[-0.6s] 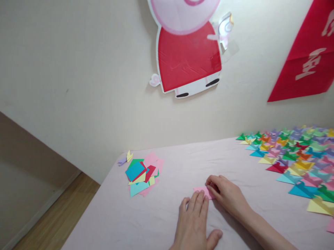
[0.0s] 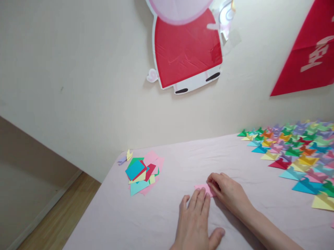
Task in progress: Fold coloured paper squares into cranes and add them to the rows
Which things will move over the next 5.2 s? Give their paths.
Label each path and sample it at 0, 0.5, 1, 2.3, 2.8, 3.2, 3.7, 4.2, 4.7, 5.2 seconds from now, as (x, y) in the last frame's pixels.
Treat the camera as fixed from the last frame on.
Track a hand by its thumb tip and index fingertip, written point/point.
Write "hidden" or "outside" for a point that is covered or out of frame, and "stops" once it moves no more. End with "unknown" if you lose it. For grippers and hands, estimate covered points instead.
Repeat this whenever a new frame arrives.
left hand: (225, 233)/(211, 195) (226, 232)/(212, 197) (213, 222)/(205, 197) (204, 198)/(212, 195) (200, 203)/(204, 194) (223, 232)/(210, 198) (221, 228)/(210, 197) (222, 228)/(211, 196) (229, 232)/(214, 199) (227, 231)/(212, 199)
right hand: (211, 182)/(210, 185) (211, 189)/(208, 187) (207, 193)/(205, 185) (225, 204)/(211, 202) (217, 190)/(220, 199) (215, 185)/(217, 195) (213, 184)/(217, 193) (213, 184)/(216, 193) (213, 189)/(208, 183) (213, 195)/(208, 190)

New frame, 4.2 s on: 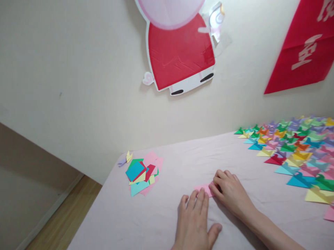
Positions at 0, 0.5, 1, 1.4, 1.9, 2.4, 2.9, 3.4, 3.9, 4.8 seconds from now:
pink origami paper: (206, 190) (207, 189) (208, 192) (206, 192) (209, 190) (209, 189) (203, 190) (198, 178) (199, 181) (203, 183)
left hand: (220, 224)/(209, 194) (226, 227)/(212, 197) (224, 227)/(210, 197) (217, 225)/(205, 204) (209, 202)/(195, 179) (207, 196)/(205, 184) (207, 193)/(205, 191) (191, 173)/(188, 171) (195, 176)/(190, 168) (201, 181)/(202, 184)
right hand: (211, 182)/(214, 191) (211, 187)/(206, 181) (211, 193)/(206, 188) (221, 192)/(209, 184) (222, 193)/(209, 181) (225, 190)/(210, 179) (207, 185)/(213, 189) (207, 181)/(202, 170) (207, 182)/(204, 183) (207, 181)/(206, 178)

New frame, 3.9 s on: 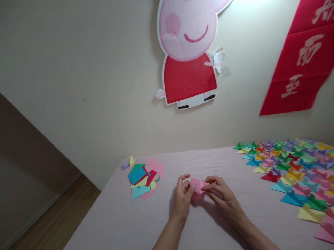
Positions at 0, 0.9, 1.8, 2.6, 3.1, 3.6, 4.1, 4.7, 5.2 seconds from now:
pink origami paper: (198, 188) (202, 191) (199, 190) (200, 193) (201, 192) (201, 192) (195, 188) (205, 185) (201, 187)
left hand: (196, 183)/(191, 176) (200, 189)/(202, 192) (197, 187)/(199, 190) (197, 187)/(199, 192) (198, 187)/(198, 192) (199, 187)/(200, 192) (190, 180)/(190, 186) (198, 184)/(198, 188) (200, 189)/(202, 191)
right hand: (206, 190)/(203, 192) (206, 189)/(205, 187) (204, 190)/(204, 191) (205, 190)/(204, 191) (200, 194)/(200, 196) (201, 192)/(202, 199) (202, 193)/(204, 201) (211, 188)/(211, 191) (210, 189)/(203, 184)

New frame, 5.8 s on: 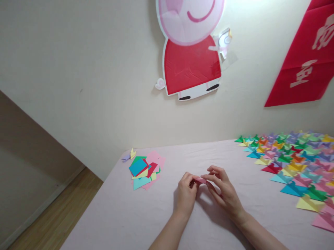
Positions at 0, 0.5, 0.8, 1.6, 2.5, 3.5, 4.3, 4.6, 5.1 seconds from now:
pink origami paper: (199, 180) (202, 179) (201, 179) (202, 184) (202, 182) (203, 191) (205, 194) (210, 194) (209, 195)
left hand: (198, 181)/(203, 183) (199, 181)/(202, 183) (198, 180)/(200, 183) (200, 179)/(200, 184) (205, 183)/(206, 186) (208, 213)/(206, 197) (208, 218)/(205, 203) (213, 220)/(209, 197) (213, 221)/(210, 201)
right hand: (210, 182)/(202, 178) (207, 183)/(201, 176) (205, 183)/(200, 178) (204, 180)/(206, 183) (204, 179)/(204, 180) (204, 187)/(204, 184) (211, 196)/(204, 182) (216, 194)/(211, 193) (213, 196)/(213, 201)

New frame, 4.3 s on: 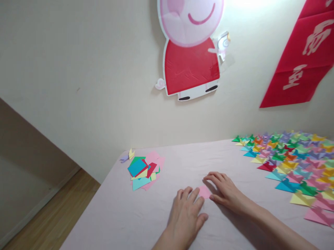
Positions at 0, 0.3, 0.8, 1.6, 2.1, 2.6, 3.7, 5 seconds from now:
left hand: (208, 216)/(205, 201) (213, 218)/(209, 196) (213, 219)/(210, 200) (212, 221)/(212, 204) (211, 220)/(210, 204) (212, 221)/(210, 205) (212, 221)/(212, 203) (216, 221)/(213, 201)
right hand: (210, 194)/(204, 181) (215, 192)/(211, 192) (213, 195)/(213, 200) (210, 191)/(214, 198) (216, 193)/(215, 198) (209, 190)/(215, 197) (211, 191)/(213, 195) (210, 189)/(210, 189)

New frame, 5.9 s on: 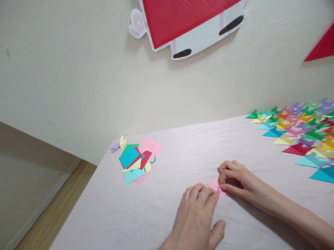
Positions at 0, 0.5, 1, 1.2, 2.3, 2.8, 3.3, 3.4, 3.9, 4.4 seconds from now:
left hand: (225, 225)/(222, 196) (225, 226)/(222, 202) (227, 226)/(223, 198) (228, 226)/(223, 200) (228, 226)/(225, 200) (227, 227)/(224, 198) (228, 227)/(225, 197) (229, 228)/(225, 198) (231, 230)/(224, 198) (233, 231)/(225, 196)
right hand: (220, 184)/(224, 190) (218, 183)/(222, 189) (218, 183)/(220, 186) (220, 183)/(219, 183) (218, 182)/(221, 189) stops

